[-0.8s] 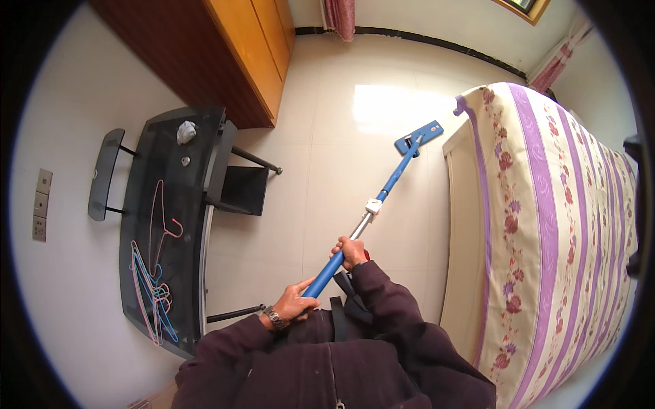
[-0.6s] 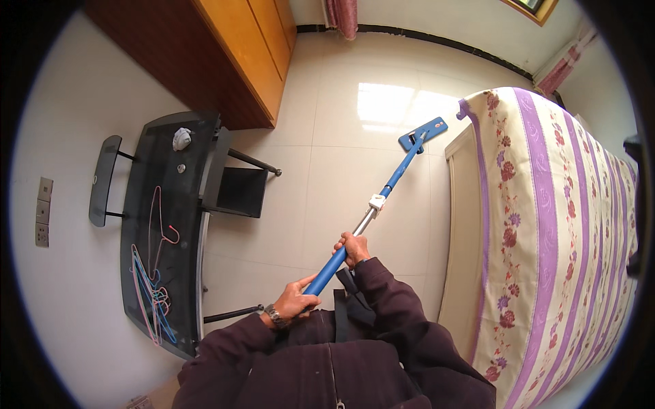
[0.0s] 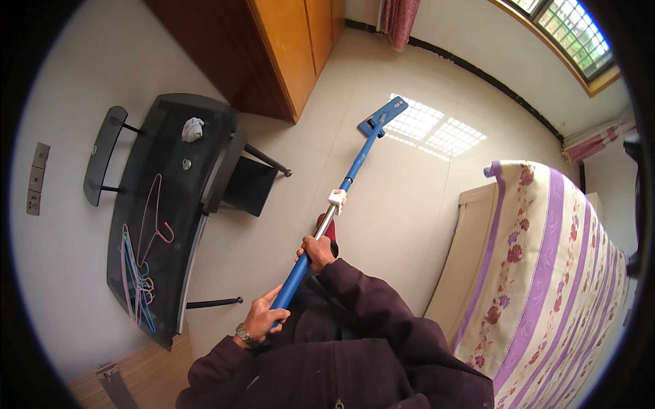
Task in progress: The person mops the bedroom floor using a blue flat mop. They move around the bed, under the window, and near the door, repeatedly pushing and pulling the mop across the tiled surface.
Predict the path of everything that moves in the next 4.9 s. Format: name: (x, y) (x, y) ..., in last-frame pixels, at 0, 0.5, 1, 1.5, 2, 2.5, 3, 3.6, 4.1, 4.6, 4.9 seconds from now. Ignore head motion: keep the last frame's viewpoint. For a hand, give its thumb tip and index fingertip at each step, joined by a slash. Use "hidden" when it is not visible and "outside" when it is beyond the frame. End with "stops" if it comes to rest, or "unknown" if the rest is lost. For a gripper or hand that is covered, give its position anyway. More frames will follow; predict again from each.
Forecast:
blue flat mop: (338, 197) (309, 136) (323, 119) (426, 122) (484, 138) (427, 92) (357, 66) (388, 50) (469, 77) (508, 106) (504, 91)
left hand: (286, 315)/(283, 287) (267, 246)/(270, 224) (310, 196)/(309, 196) (397, 175)/(389, 177) (445, 155)/(441, 152) (377, 117)/(373, 117) (327, 104)/(318, 110) (397, 90)/(381, 90) (459, 92)/(446, 93) (471, 84)/(471, 91) (467, 55)/(464, 61)
right hand: (304, 240)/(304, 243) (288, 186)/(288, 189) (309, 164)/(311, 170) (398, 153)/(397, 159) (452, 154)/(452, 157) (393, 119)/(393, 121) (333, 98)/(334, 101) (368, 77)/(371, 80) (441, 86)/(442, 89) (479, 103)/(477, 105) (477, 88)/(474, 89)

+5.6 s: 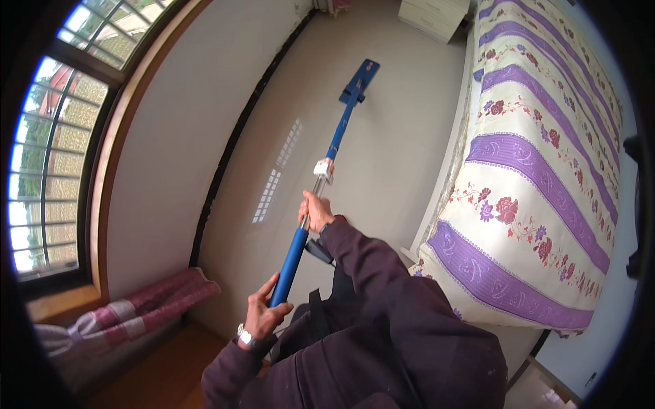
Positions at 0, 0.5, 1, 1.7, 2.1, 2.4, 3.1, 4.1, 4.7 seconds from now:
blue flat mop: (323, 170) (357, 127) (258, 140) (176, 199) (175, 255) (160, 219) (174, 113) (168, 202) (240, 272)
left hand: (290, 307)/(278, 277) (270, 234)/(276, 200) (130, 211)/(137, 194) (27, 187)/(25, 178) unknown
right hand: (305, 191)/(309, 201) (329, 147)/(327, 155) (254, 142)/(251, 149) (175, 180)/(170, 185) (163, 228)/(157, 233) (137, 209)/(133, 213) (176, 118)/(176, 121) (149, 186)/(144, 188) (230, 241)/(226, 241)

